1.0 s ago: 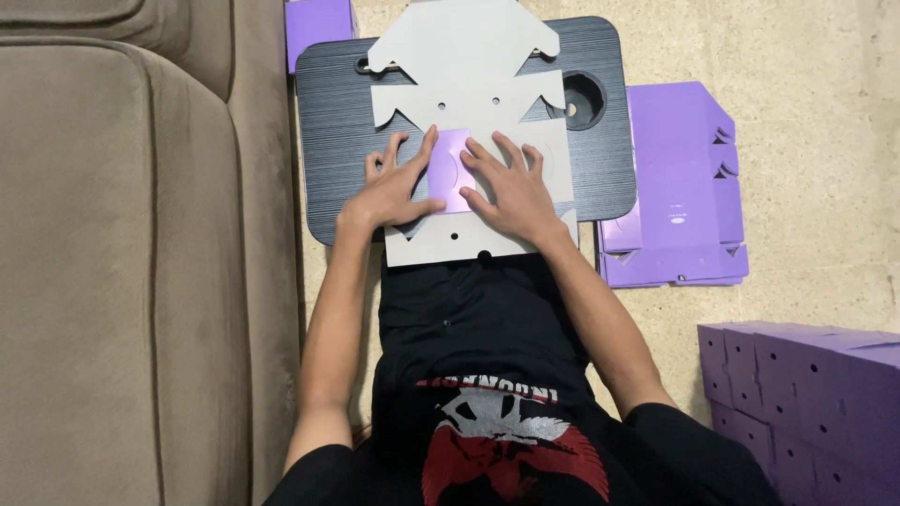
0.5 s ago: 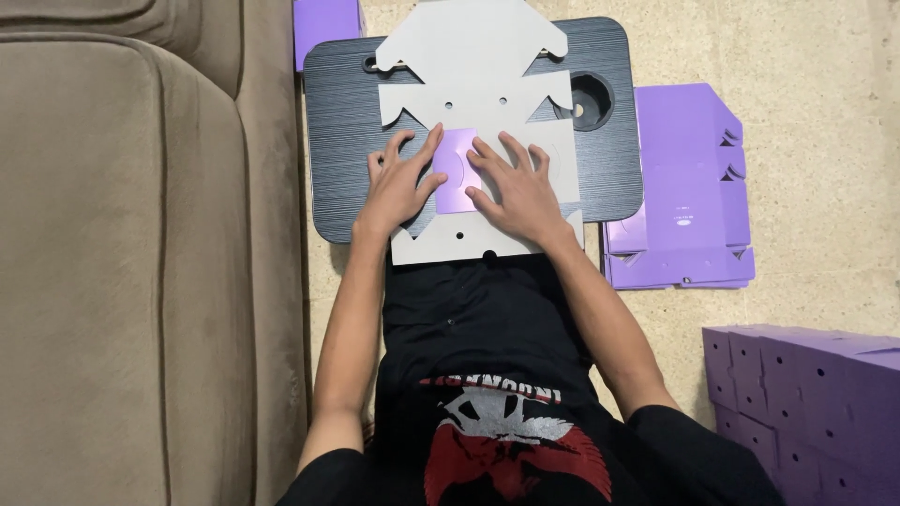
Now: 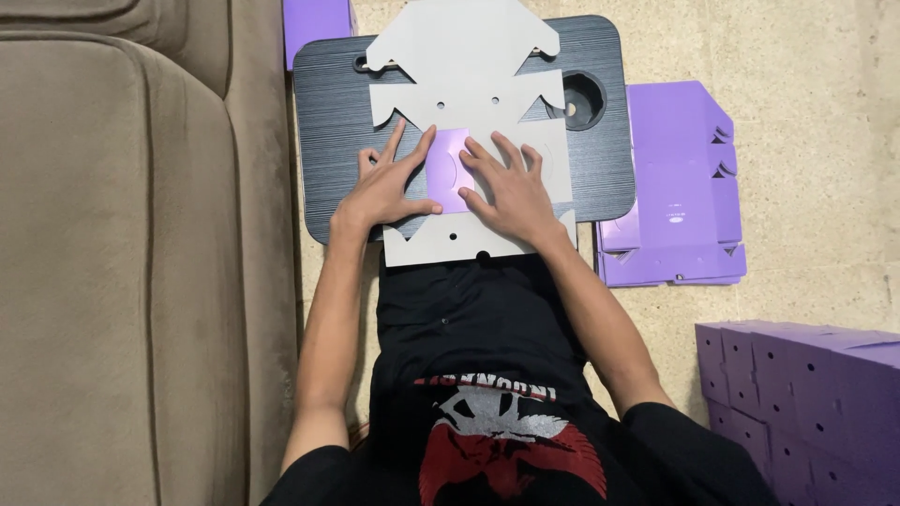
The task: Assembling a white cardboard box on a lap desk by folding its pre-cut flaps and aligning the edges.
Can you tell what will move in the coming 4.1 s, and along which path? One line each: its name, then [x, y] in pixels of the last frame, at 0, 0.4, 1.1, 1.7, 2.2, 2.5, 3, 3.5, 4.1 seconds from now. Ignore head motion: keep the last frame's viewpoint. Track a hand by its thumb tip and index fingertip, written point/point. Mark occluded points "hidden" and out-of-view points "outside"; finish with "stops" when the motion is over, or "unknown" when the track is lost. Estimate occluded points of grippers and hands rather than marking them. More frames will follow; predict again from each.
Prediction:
left hand: [447, 218]/[434, 127] [446, 227]/[430, 126] [444, 202]/[431, 126] [469, 215]/[443, 136] [425, 201]/[442, 152] [435, 222]/[439, 194] [434, 240]/[434, 196] [444, 208]/[445, 160] [446, 213]/[461, 189]
right hand: [458, 189]/[461, 155] [458, 189]/[460, 154] [459, 188]/[458, 152] [484, 174]/[465, 146] [504, 186]/[474, 153] [512, 168]/[491, 150] [506, 275]/[500, 268] [476, 245]/[469, 210] [450, 257]/[449, 217]

